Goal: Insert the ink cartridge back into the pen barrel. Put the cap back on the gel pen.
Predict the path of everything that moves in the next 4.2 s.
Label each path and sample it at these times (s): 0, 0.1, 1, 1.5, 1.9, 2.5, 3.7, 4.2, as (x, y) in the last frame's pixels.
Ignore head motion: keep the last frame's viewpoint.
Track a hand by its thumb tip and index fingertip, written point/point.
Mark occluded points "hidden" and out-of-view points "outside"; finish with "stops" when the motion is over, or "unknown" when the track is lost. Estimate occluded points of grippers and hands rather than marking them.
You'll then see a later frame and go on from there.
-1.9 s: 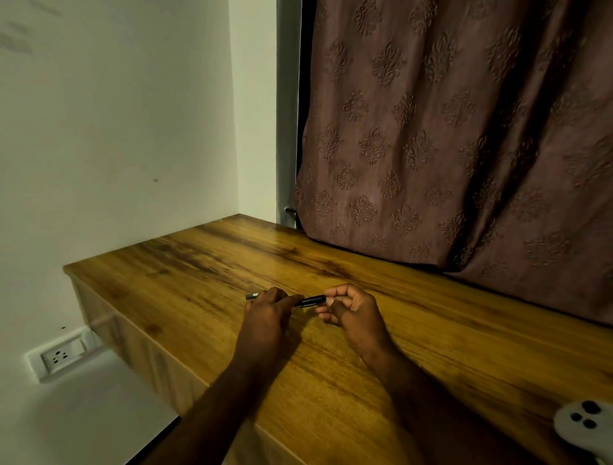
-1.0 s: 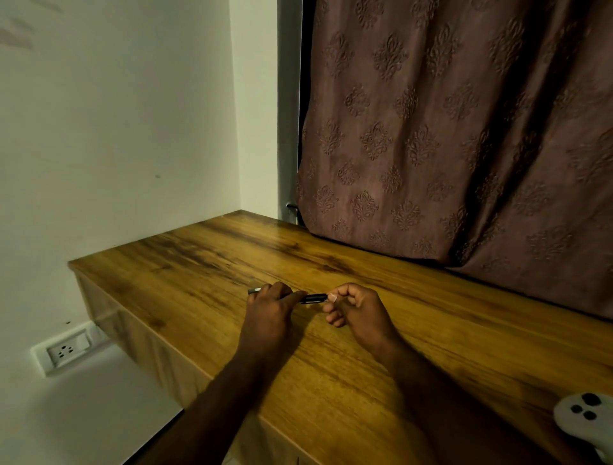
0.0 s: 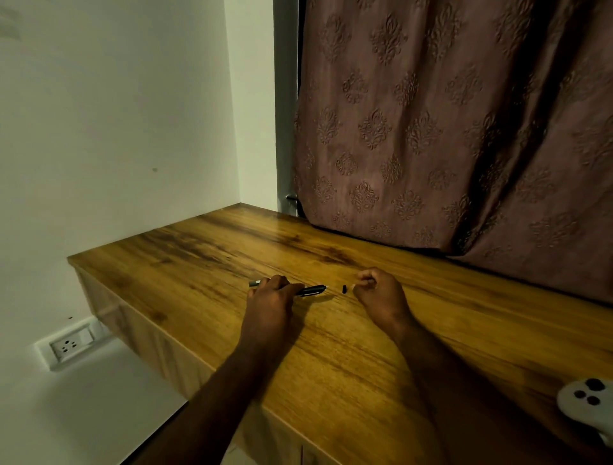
black pen: (305, 291) (304, 293) (306, 292) (306, 292) (305, 292) (307, 293) (320, 278) (323, 260)
small black pen cap: (344, 289) (344, 288) (330, 288) (330, 288) (332, 286) (330, 288) hidden hidden
left hand: (302, 305)/(305, 284) (302, 304)/(305, 285) (307, 303)/(305, 289) (309, 302)/(307, 289) (304, 305)/(305, 287) (303, 307)/(307, 286) (312, 289)/(312, 299) (306, 300)/(311, 306)
right hand: (353, 285)/(353, 279) (343, 290)/(344, 274) (333, 287)/(334, 283) (334, 285)/(331, 284) (337, 286)/(334, 279) (330, 282)/(330, 284) (348, 248)/(341, 254) (352, 223)/(323, 247)

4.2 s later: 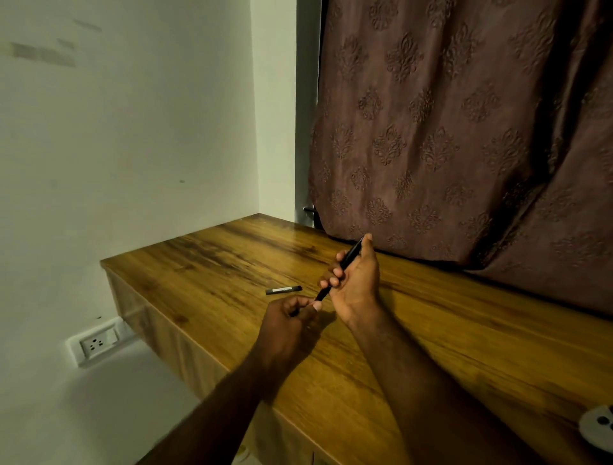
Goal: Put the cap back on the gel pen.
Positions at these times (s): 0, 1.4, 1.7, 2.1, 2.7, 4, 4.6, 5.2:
black pen: (338, 271) (355, 253) (358, 251) (357, 254) (356, 254) (357, 257) (357, 257) (347, 248)
left hand: (320, 310)/(325, 316) (274, 283)/(315, 287) (274, 285)/(317, 289) (278, 283)/(319, 289) (279, 284)/(318, 291) (281, 285)/(321, 291) (281, 285)/(318, 292) (278, 284)/(315, 293)
right hand: (367, 236)/(338, 259) (388, 217)/(362, 240) (392, 217)/(365, 237) (389, 219)/(363, 239) (388, 219)/(363, 240) (388, 222)/(365, 241) (386, 222)/(363, 241) (363, 226)/(348, 227)

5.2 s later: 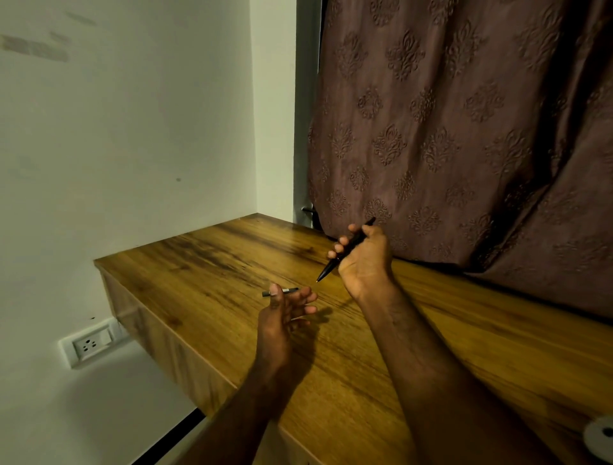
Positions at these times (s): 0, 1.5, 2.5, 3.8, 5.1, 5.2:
black pen: (346, 250) (346, 237) (340, 233) (342, 233) (338, 235) (337, 237)
left hand: (274, 287)/(312, 295) (331, 311)/(298, 266) (336, 314)/(292, 260) stops
right hand: (362, 227)/(347, 229) (359, 217)/(377, 203) (354, 214)/(372, 198) (356, 214)/(373, 198) (350, 215)/(371, 200) (350, 214)/(366, 199)

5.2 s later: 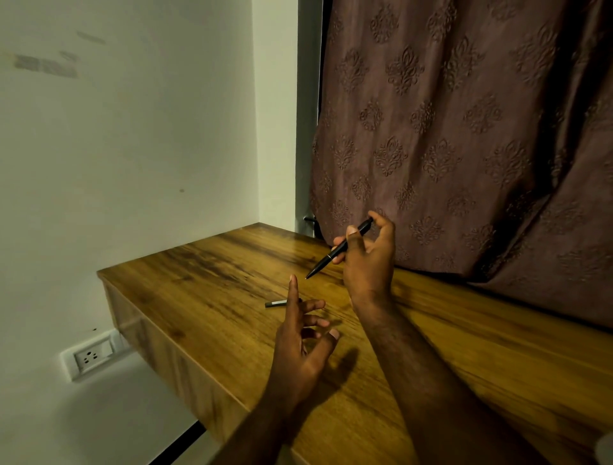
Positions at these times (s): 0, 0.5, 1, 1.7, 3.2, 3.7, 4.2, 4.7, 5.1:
right hand: (353, 225)/(369, 210) (346, 215)/(362, 188) (349, 214)/(364, 188) (341, 216)/(350, 190) (343, 217)/(350, 191) (340, 217)/(346, 190) (353, 214)/(365, 192) (359, 228)/(376, 215) (358, 227)/(375, 216)

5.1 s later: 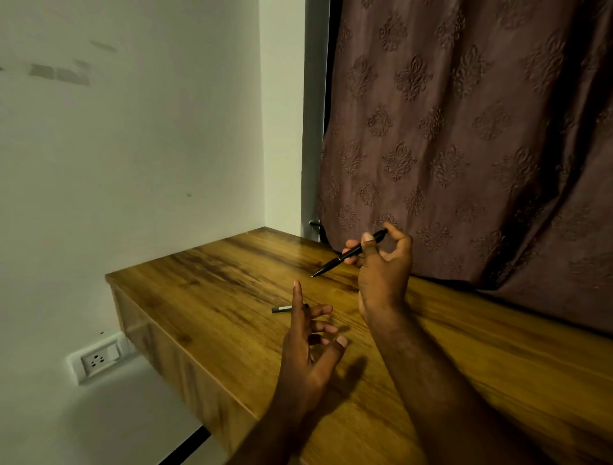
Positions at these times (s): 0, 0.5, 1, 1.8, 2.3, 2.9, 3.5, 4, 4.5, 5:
black pen: (350, 253) (351, 253) (351, 252) (346, 254) (343, 256) (343, 257) (325, 295) (295, 312) (296, 318) (292, 318)
left hand: (348, 334)/(296, 277) (349, 334)/(295, 277) (349, 334)/(299, 277) (344, 328)/(298, 275) (343, 329)/(298, 276) (348, 329)/(302, 277) (294, 313)/(295, 303) (259, 315)/(261, 325) (265, 314)/(267, 316) (261, 310)/(260, 320)
right hand: (366, 233)/(383, 221) (368, 233)/(384, 221) (368, 233)/(386, 221) (364, 235)/(381, 222) (359, 237)/(375, 224) (356, 238)/(378, 222) (337, 281)/(349, 274) (315, 312)/(315, 311) (315, 315)/(314, 314) (320, 306)/(322, 303)

